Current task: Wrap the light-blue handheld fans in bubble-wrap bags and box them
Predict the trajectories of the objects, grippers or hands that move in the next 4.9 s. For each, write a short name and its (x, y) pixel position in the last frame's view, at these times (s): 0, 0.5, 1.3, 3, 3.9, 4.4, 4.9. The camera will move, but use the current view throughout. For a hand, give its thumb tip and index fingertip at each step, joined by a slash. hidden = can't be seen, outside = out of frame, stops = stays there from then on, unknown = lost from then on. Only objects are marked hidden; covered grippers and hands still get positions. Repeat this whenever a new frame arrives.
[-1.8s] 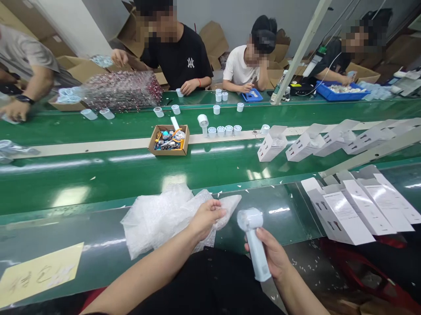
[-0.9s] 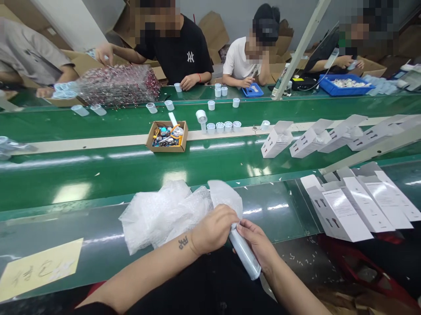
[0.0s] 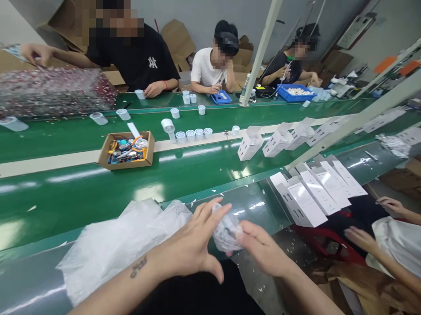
light-blue handheld fan: (227, 233) (216, 220) (197, 209) (230, 226) hidden hidden hidden
bubble-wrap bag: (225, 227) (215, 219) (195, 207) (229, 224) hidden hidden hidden
white product box: (288, 199) (288, 197) (215, 229) (223, 223) (235, 168) (239, 150) (239, 150)
light-blue handheld fan: hidden hidden outside outside outside outside (209, 224)
left hand: (227, 270)/(229, 214) (202, 204)/(199, 209) (182, 200)/(175, 208) (225, 243)/(224, 230) outside (15, 276)/(30, 277) (168, 231)/(173, 227)
right hand: (234, 233)/(233, 248) (279, 187)/(288, 181) (220, 232)/(214, 218) unknown

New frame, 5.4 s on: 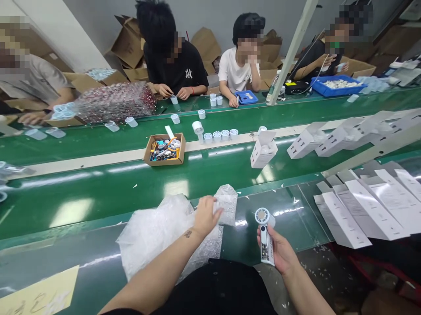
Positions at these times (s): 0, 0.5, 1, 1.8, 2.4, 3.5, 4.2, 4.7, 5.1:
light-blue handheld fan: (265, 234) (247, 249) (251, 254) (248, 251) (253, 247) (257, 246) (258, 221) (254, 205) (262, 196)
bubble-wrap bag: (226, 205) (224, 211) (232, 208) (242, 208) (240, 223) (254, 241) (249, 225) (242, 209) (245, 199)
white product box: (337, 219) (337, 219) (337, 219) (337, 219) (337, 219) (337, 219) (337, 219) (333, 206) (299, 208)
left hand: (221, 211)/(220, 204) (232, 226)/(230, 228) (227, 233)/(237, 235) (231, 230)/(233, 236) (239, 237)/(239, 244) (245, 232)/(239, 236) (242, 221)/(249, 221) (229, 188)/(223, 196) (228, 180)/(220, 181)
right hand: (264, 226)/(264, 227) (247, 242)/(240, 233) (242, 242)/(240, 226) (245, 229)/(247, 230) (250, 230)/(253, 239) (268, 230)/(262, 237) (273, 204)/(265, 206) (317, 201)/(318, 194) unknown

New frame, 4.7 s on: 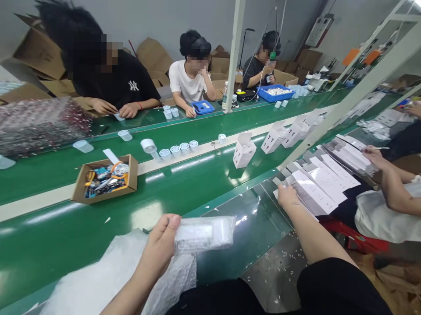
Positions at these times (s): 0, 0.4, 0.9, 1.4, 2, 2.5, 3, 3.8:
light-blue handheld fan: (201, 234) (199, 224) (209, 225) (216, 213) hidden hidden hidden hidden
bubble-wrap bag: (202, 234) (199, 224) (208, 223) (216, 212) hidden hidden hidden hidden
white product box: (289, 198) (262, 210) (212, 233) (216, 214) (209, 168) (203, 174) stops
pile of bubble-wrap bags: (118, 276) (118, 276) (118, 276) (118, 276) (131, 298) (125, 306) outside outside
left hand: (183, 216)/(181, 224) (174, 210)/(170, 211) (202, 221)/(204, 216) (211, 258)/(211, 239) outside/(167, 287) (160, 311)/(158, 281) outside/(109, 299) (82, 261)/(86, 262)

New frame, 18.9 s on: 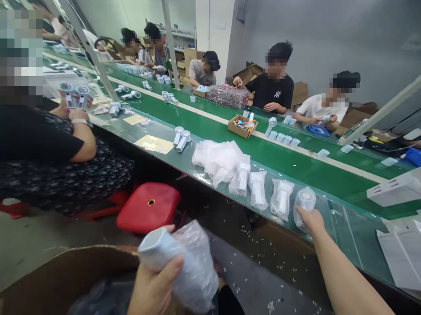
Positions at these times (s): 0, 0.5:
bubble-wrapped fan: (305, 208) (314, 214)
bubble-wrapped fan: (181, 262) (226, 293)
left hand: (183, 255)/(170, 227) outside/(267, 291)
right hand: (299, 203)/(306, 206) (258, 310)/(236, 288)

